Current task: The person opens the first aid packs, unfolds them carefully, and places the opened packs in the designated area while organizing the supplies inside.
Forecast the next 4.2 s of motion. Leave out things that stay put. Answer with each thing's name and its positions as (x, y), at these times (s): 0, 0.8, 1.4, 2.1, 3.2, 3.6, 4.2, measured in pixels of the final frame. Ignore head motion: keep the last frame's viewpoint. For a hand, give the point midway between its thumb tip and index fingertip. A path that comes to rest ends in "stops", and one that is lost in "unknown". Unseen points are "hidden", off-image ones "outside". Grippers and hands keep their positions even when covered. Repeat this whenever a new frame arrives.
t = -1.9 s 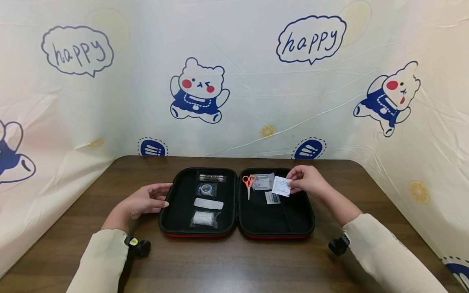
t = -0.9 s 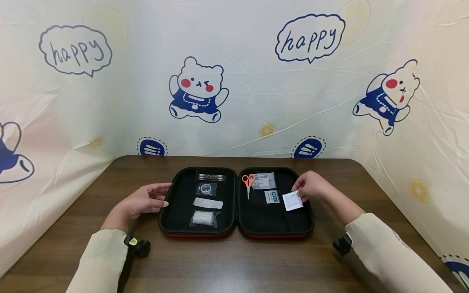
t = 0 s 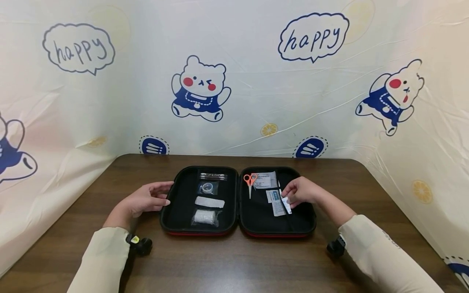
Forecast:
right hand: (279, 201) (278, 202) (278, 195) (266, 179) (250, 173) (246, 176) (251, 175)

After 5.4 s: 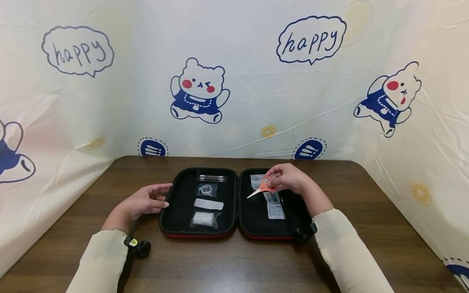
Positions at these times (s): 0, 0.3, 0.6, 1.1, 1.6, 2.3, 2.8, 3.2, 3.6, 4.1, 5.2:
orange-handled scissors: (262, 188) (266, 188) (271, 188) (280, 193) (297, 200) (307, 212) (295, 215) (289, 221) (281, 223) (275, 223) (272, 222)
right hand: (261, 182) (264, 182) (269, 183) (279, 188) (297, 196) (304, 207) (292, 211) (285, 218) (282, 222) (281, 220) (288, 213)

